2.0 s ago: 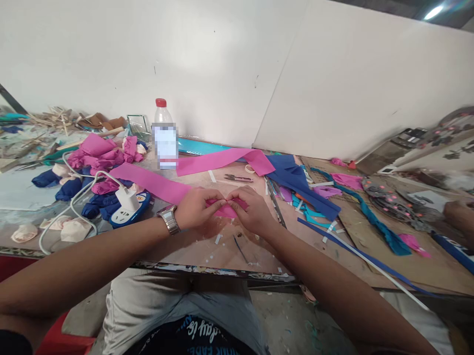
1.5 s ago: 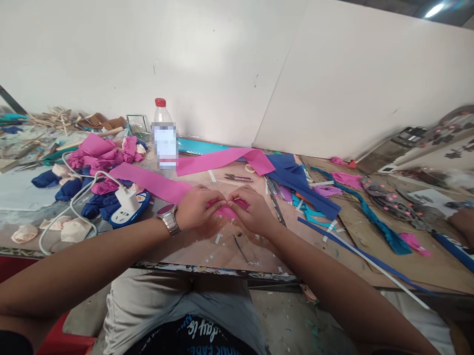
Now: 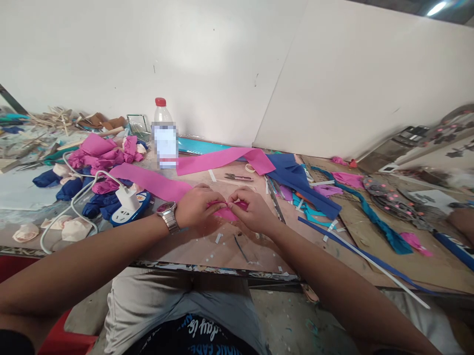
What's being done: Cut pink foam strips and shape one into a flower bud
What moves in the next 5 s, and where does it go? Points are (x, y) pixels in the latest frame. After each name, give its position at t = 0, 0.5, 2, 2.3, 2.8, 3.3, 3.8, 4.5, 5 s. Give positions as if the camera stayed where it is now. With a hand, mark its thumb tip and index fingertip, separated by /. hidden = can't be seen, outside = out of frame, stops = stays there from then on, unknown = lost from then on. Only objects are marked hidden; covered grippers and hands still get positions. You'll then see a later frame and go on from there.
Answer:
left hand: (228, 206)/(224, 207) (226, 204)/(224, 207) (226, 204)/(224, 207) (226, 204)/(223, 208) (226, 206)/(223, 211) (226, 208)/(223, 213) (226, 209)/(215, 216) (220, 207)/(218, 213) (225, 207)/(215, 215)
right hand: (229, 203)/(228, 207) (227, 203)/(228, 208) (238, 189)/(229, 201) (229, 204)/(227, 204) (230, 202)/(231, 206) (227, 208)/(226, 209) stops

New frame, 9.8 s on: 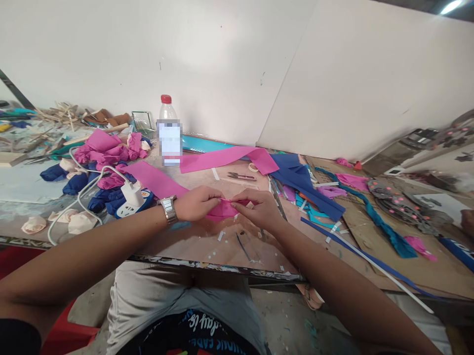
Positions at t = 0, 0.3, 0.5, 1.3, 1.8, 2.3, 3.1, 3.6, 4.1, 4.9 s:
left hand: (222, 200)/(217, 210) (222, 200)/(213, 208) (222, 199)/(213, 208) (229, 198)/(212, 206) (231, 201)/(221, 209) (228, 201)/(228, 205) stops

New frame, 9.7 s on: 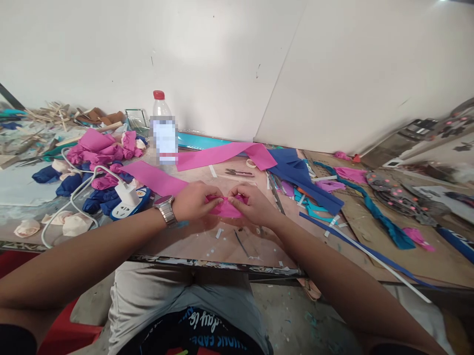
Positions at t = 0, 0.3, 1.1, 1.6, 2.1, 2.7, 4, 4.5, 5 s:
left hand: (222, 200)/(220, 204) (221, 201)/(219, 206) (221, 203)/(220, 208) (215, 203)/(218, 208) (223, 200)/(214, 208) (213, 195)/(219, 196) (221, 195)/(222, 194) (221, 204)/(221, 207) (220, 205)/(220, 209)

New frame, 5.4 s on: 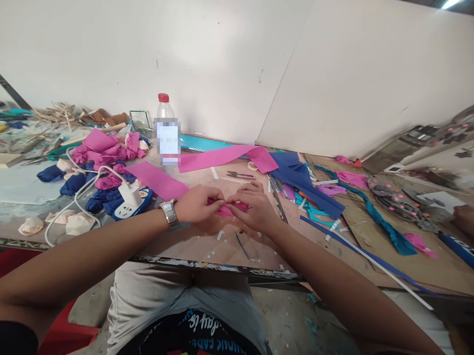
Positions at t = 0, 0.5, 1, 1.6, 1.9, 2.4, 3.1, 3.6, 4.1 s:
left hand: (224, 203)/(222, 209) (225, 202)/(222, 208) (223, 197)/(222, 201) (217, 191)/(218, 197) (219, 204)/(221, 205) (216, 203)/(222, 205) (218, 203)/(218, 207) (218, 199)/(217, 204) (224, 201)/(220, 207)

